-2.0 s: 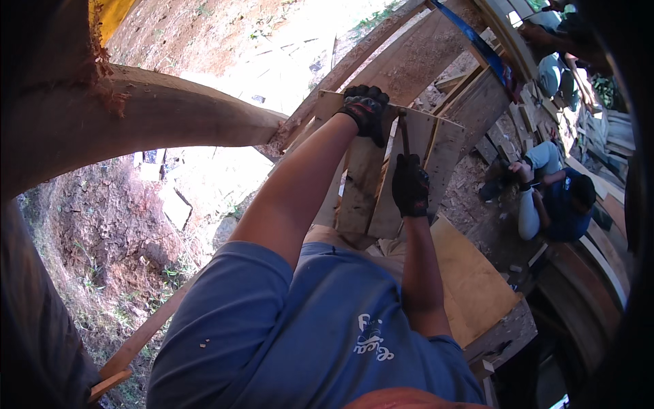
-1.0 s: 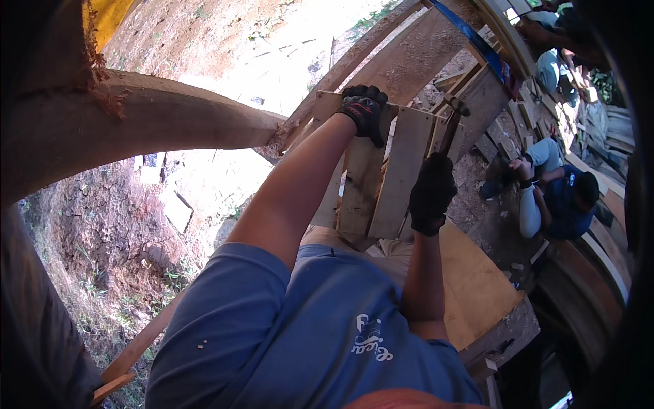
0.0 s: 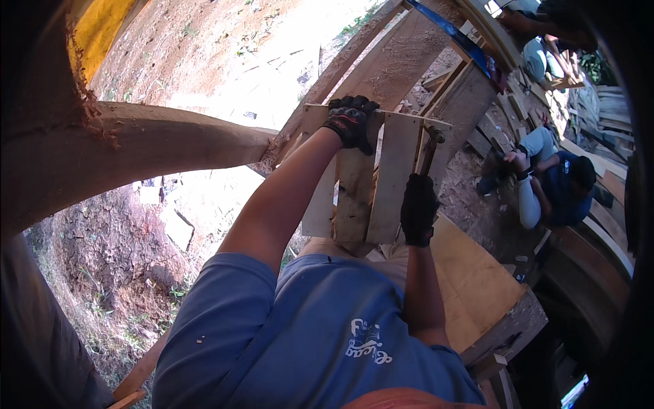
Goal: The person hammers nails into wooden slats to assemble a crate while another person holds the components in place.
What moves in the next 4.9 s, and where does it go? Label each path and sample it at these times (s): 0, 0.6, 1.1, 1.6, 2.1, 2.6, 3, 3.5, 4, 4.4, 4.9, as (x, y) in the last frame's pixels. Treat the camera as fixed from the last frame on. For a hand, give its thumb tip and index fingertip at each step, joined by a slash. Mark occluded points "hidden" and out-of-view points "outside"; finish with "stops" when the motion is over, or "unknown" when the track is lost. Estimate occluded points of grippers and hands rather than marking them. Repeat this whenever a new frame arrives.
claw hammer: (429, 155) (410, 175) (409, 168) (463, 234) (500, 343) (507, 339) stops
slatted wooden crate panel: (370, 176) (375, 169) (369, 169) (377, 180) (365, 167) (363, 163) (371, 168) (392, 178) (399, 179) (404, 162) (403, 189)
left hand: (370, 151)/(376, 108) (368, 153)/(370, 99) (364, 154)/(365, 96) (363, 146)/(362, 92) (309, 207)/(282, 188) (313, 216)/(301, 208) (307, 209)/(300, 207) (294, 215)/(310, 197) (314, 203)/(350, 178) (309, 168)/(352, 153) (346, 225)/(339, 197)
right hand: (409, 185)/(409, 181) (393, 190)/(390, 202) (393, 184)/(388, 195) (451, 256)/(451, 253) (492, 340)/(495, 340) (512, 334)/(518, 332) (447, 234)/(443, 230) (465, 216)/(448, 202) (482, 208)/(457, 193) (494, 186)/(470, 165) (472, 243)/(503, 228)

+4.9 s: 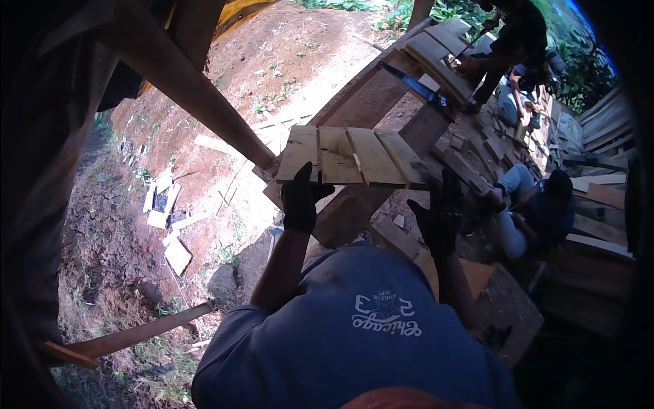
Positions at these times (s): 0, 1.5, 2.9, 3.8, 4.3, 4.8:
slatted wooden crate panel: (353, 156) (374, 159) (374, 152) stops
left hand: (314, 176)/(312, 163) (292, 293)/(289, 296) (299, 283)/(296, 284) (355, 197)/(352, 184) (372, 148)/(369, 128) (372, 151)/(369, 132)
right hand: (415, 200)/(432, 176) (403, 201)/(397, 207) (380, 222)/(385, 197) (374, 208)/(385, 189) (374, 218)/(384, 195) (438, 84)/(450, 70)

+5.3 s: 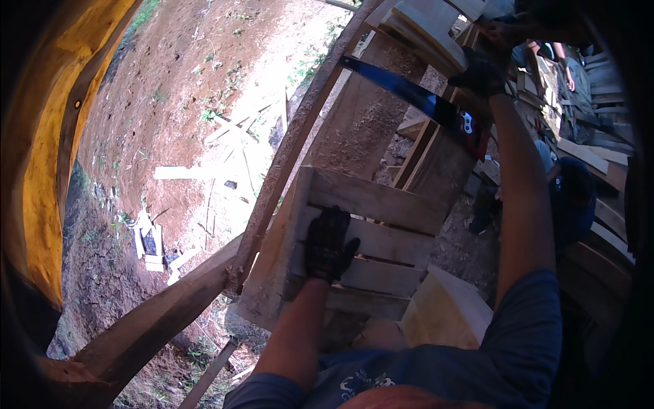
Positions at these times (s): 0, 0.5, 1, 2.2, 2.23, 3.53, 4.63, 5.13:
pale wooden plank: (429, 39) (429, 41) (376, 131) (396, 154) (396, 154) (396, 154) (384, 155) (408, 207)
pair of wooden planks: hidden hidden (439, 65) (435, 53) (434, 55) (384, 145) (384, 147) (405, 223)
right hand: (454, 81)/(464, 44) (451, 80)/(465, 47) (409, 175)/(418, 129) (454, 92)/(466, 66) (452, 98)/(465, 69) (408, 174)/(419, 133) (409, 157)/(406, 132) (420, 235)/(445, 196)

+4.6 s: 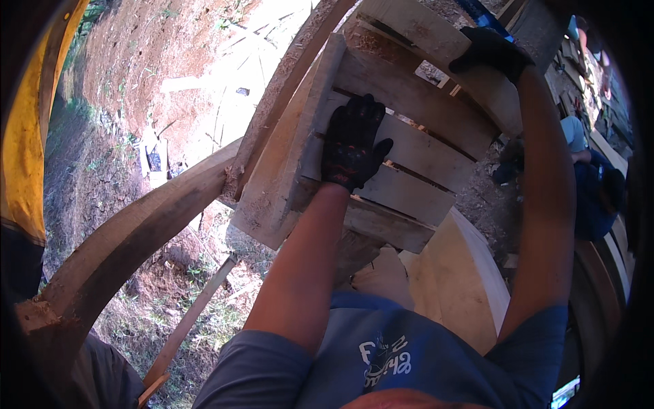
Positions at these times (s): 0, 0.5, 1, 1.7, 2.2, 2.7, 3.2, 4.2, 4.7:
pale wooden plank: (434, 61) (464, 117) (403, 280) (251, 218) (269, 195) (265, 206) (238, 242) (238, 242) (239, 217)
pair of wooden planks: (441, 46) (470, 128) (398, 310) (222, 225) (249, 196) (247, 192) (217, 212) (206, 241) (209, 255)
left hand: (391, 141)/(385, 105) (393, 137)/(385, 101) (395, 182)/(392, 153) (239, 233)/(243, 212) (270, 219)/(240, 193) (257, 217)/(236, 186) (241, 236)/(216, 206) (215, 252)/(228, 237) (222, 278)/(221, 261)
right hand: (466, 68)/(464, 43) (475, 154)/(510, 118) (386, 301)/(417, 282) (302, 275)/(295, 262) (378, 303)/(376, 292) (385, 298)/(386, 289) (383, 294)/(380, 282) (340, 279)/(340, 267) (251, 222)/(260, 228)

